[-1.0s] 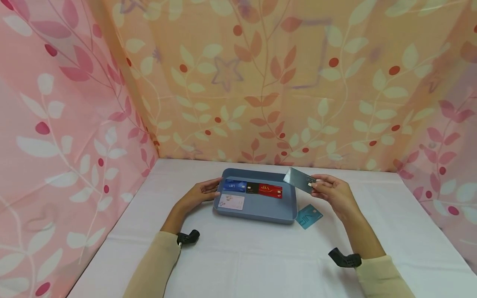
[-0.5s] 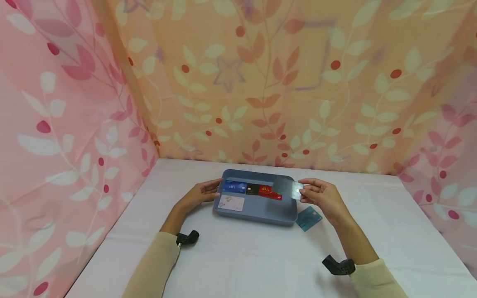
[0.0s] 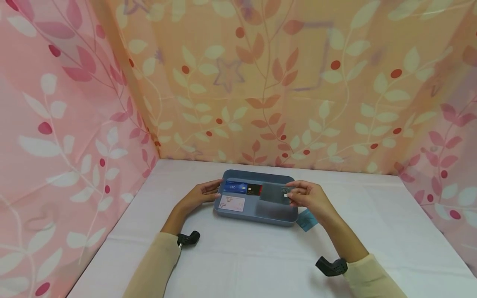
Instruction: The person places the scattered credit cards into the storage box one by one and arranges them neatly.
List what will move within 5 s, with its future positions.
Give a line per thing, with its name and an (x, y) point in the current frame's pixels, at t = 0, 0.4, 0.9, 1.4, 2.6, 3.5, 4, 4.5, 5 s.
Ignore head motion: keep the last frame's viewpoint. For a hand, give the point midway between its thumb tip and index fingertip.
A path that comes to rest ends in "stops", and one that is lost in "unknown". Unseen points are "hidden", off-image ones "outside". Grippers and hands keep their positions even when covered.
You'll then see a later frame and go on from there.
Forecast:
glossy black credit card: (275, 194) (268, 196) (263, 200) (260, 205) (256, 206) stops
right hand: (286, 191) (278, 193) (272, 196) (267, 198) (265, 201) (265, 201) (265, 199) (271, 195) (280, 198)

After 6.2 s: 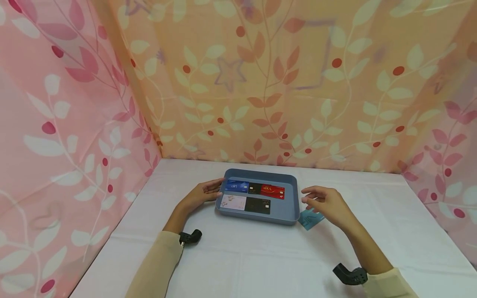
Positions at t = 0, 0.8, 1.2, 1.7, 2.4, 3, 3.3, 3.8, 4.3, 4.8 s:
right hand: (302, 196) (314, 193) (316, 196) (317, 201) (313, 213) (311, 217) (311, 217) (311, 217) (313, 222) (314, 222)

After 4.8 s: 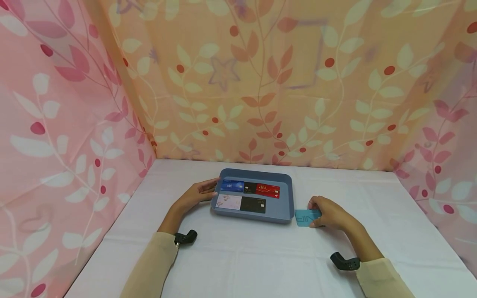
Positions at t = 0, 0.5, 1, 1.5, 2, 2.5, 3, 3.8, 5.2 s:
teal VIP credit card: (309, 218) (309, 216) (310, 216) (311, 217) (313, 217) (313, 216) (313, 213) (307, 211) (294, 202)
right hand: (309, 220) (309, 218) (311, 215) (314, 214) (316, 213) (316, 212) (316, 209) (311, 204) (302, 197)

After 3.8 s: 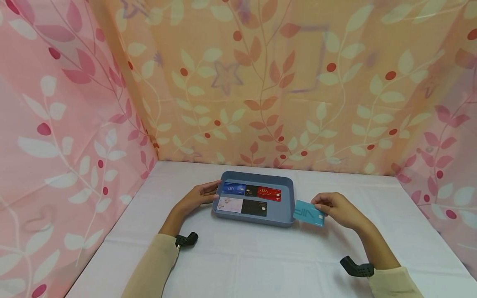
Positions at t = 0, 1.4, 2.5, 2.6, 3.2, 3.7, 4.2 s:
teal VIP credit card: (309, 214) (295, 205) (284, 200) (284, 200) (277, 201) (271, 205) (269, 208)
right hand: (313, 208) (303, 200) (290, 195) (289, 195) (280, 195) (273, 198) (271, 201)

